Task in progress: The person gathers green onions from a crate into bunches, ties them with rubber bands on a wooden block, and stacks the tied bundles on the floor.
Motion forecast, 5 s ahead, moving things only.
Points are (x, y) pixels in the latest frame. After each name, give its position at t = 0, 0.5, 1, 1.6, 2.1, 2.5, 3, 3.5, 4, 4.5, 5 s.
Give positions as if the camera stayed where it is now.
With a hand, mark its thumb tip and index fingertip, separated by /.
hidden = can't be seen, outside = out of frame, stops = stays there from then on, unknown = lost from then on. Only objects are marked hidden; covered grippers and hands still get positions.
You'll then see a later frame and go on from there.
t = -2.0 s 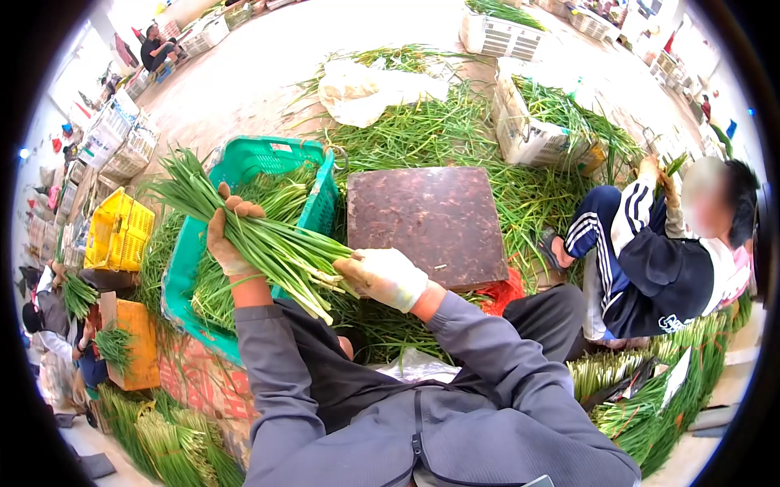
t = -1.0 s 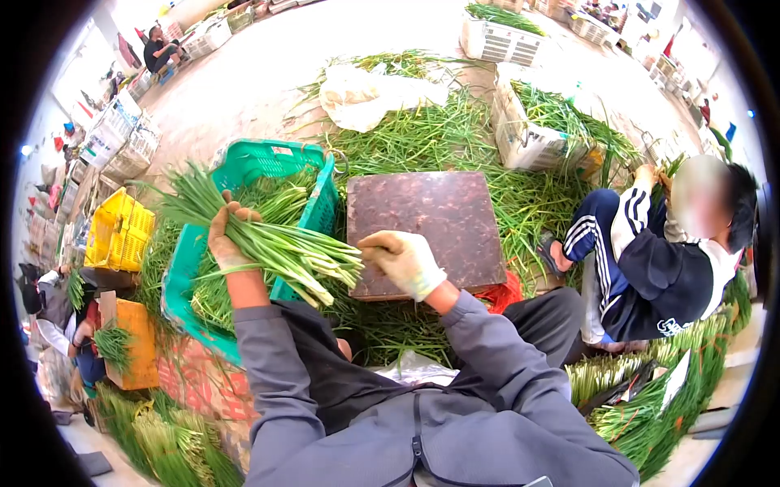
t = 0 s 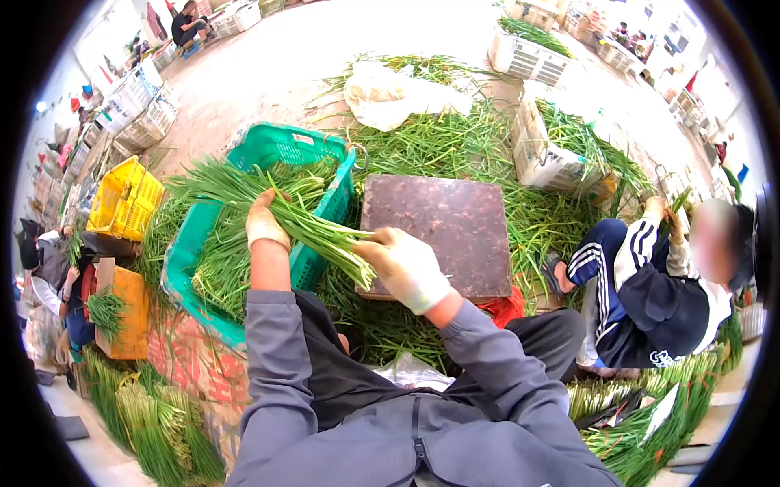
bunch of green onions: (280, 213) (285, 220) (323, 205) (323, 219) (323, 220) (329, 223) (316, 219) (323, 218) (323, 218) (311, 213) (323, 213)
left hand: (266, 190)/(275, 191) (276, 194)/(283, 197) (340, 198)/(341, 199) (305, 191)/(313, 192) (303, 194)/(317, 198) (306, 195)/(318, 197) (294, 193)/(306, 194) (293, 189)/(301, 190) (289, 188)/(301, 187) (289, 181)/(297, 182) (312, 180)/(315, 180)
right hand: (371, 258)/(364, 248) (427, 304)/(426, 300) (382, 273)/(386, 253) (418, 284)/(424, 272) (406, 279)/(408, 268) (390, 270)/(395, 266) (443, 324)/(446, 320) (414, 289)/(423, 260) (397, 282)/(400, 267) (418, 276)/(427, 260) (398, 308)/(395, 295)

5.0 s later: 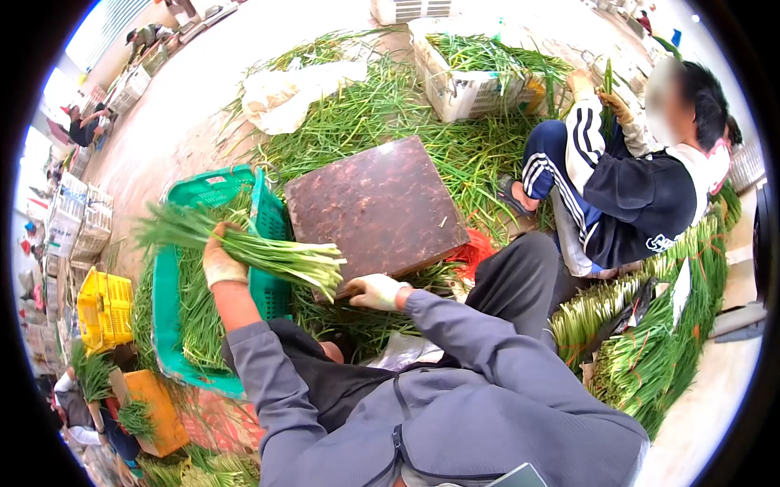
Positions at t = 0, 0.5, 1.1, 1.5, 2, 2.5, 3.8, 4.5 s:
bunch of green onions: (246, 247) (353, 217) (348, 217) (349, 213) (349, 216) (345, 206) (353, 209) (352, 215)
left hand: (222, 224)/(225, 221) (335, 199)/(298, 206) (361, 269)/(338, 258) (359, 270)/(343, 256) (364, 268)/(339, 259) (373, 259)/(325, 251) (378, 228)/(330, 209) (337, 223)/(312, 217)
right hand: (355, 303)/(349, 290) (429, 248)/(433, 239) (379, 271)/(387, 265) (366, 270)/(373, 264) (379, 280)/(377, 275) (388, 223)/(388, 222) (403, 279)/(402, 286) (374, 261)/(379, 257)

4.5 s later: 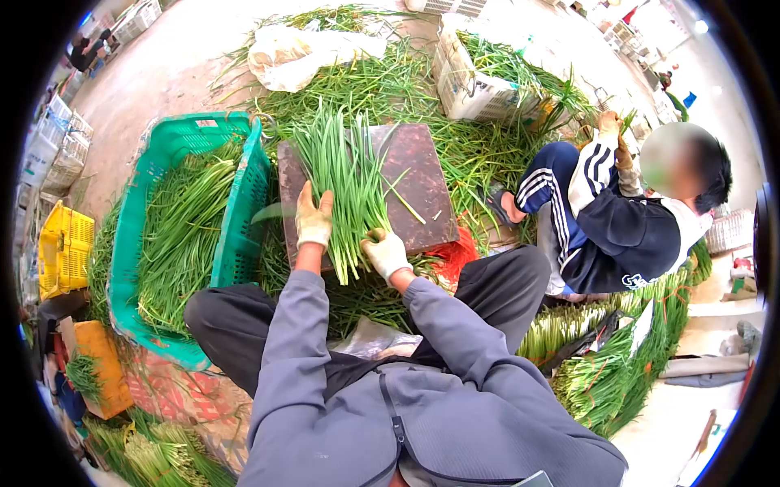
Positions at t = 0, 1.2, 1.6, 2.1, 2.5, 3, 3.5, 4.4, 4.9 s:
bunch of green onions: (345, 189) (342, 190) (343, 192) (343, 192) (343, 192) (343, 192) (343, 191) (327, 195) (316, 199)
single green onion stalk: hidden (419, 230) (332, 316) (282, 254) (289, 244) (274, 227) (309, 229) hidden hidden
left hand: (334, 193)/(306, 182) (358, 260)/(339, 261) (296, 261)/(298, 255) (303, 266)/(306, 252) (311, 257)/(312, 249) (295, 244)/(296, 242) (349, 264)/(332, 251) (326, 263)/(330, 266) (338, 268)/(336, 268)
right hand: (363, 241)/(368, 238) (404, 292)/(396, 267) (393, 366)/(376, 350) (328, 334)/(335, 313) (334, 306)/(339, 316) (379, 302)/(387, 298) (374, 267)/(373, 277) (359, 265)/(363, 270) (346, 258)/(350, 259)

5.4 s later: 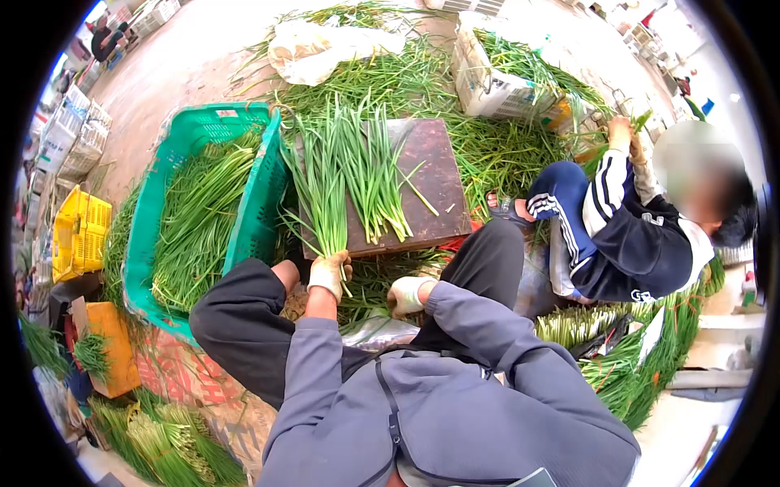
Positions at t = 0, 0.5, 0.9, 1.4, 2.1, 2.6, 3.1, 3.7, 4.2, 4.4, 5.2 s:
left hand: (344, 250)/(343, 252) (348, 252)/(348, 252) (359, 249)/(352, 249) (343, 246)/(342, 247) (344, 243)/(344, 246) (349, 245)/(350, 242) (350, 246)/(349, 241) (339, 241)/(341, 243) (341, 240)/(337, 245) (341, 238)/(338, 245) (351, 251)/(350, 243)
right hand: (383, 295)/(386, 288) (371, 243)/(378, 244) (366, 272)/(370, 261) (379, 267)/(389, 266) (371, 238)/(380, 238) (357, 266)/(367, 265) (364, 258)/(366, 258) (379, 221)/(388, 218) (383, 292)/(389, 288) (375, 224)/(385, 220) (357, 244)/(361, 242)

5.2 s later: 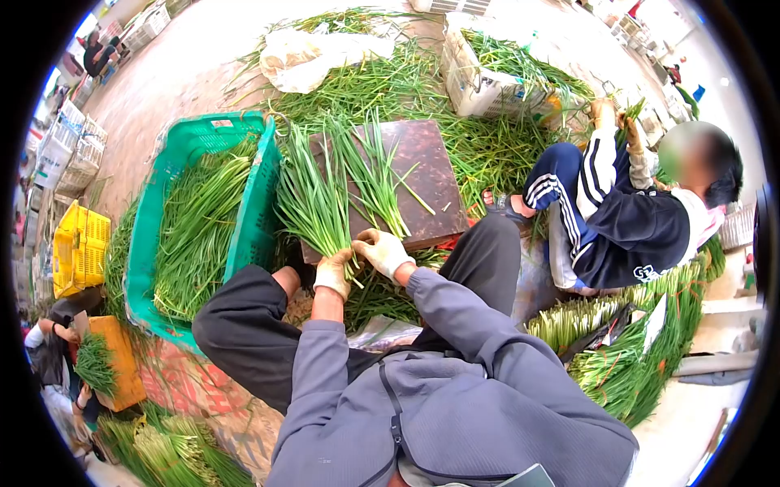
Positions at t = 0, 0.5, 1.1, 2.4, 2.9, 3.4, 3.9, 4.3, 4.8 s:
left hand: (350, 253)/(349, 245) (343, 247)/(343, 247) (351, 247)/(345, 245) (352, 248)/(357, 243) (361, 253)/(356, 239) (350, 245)/(357, 240) (340, 244)/(347, 237) (325, 243)/(339, 238) (322, 242)/(337, 237)
right hand: (355, 245)/(359, 243) (384, 291)/(385, 288) (362, 259)/(365, 258) (362, 255)/(361, 265) (353, 234)/(360, 225) (360, 256)/(359, 247) (401, 289)/(404, 282) (379, 232)/(385, 233) (333, 253)/(362, 242)

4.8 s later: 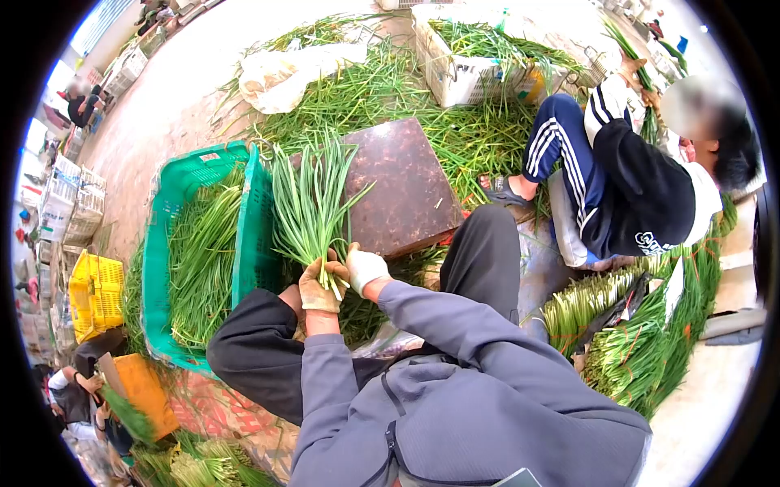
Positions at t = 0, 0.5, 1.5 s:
bunch of green onions: (311, 213) (310, 218) (356, 219)
left hand: (316, 259)/(330, 252) (341, 261)/(348, 253) (354, 269)/(363, 262)
right hand: (329, 267)/(357, 252) (354, 261)/(357, 256) (367, 272)/(366, 269)

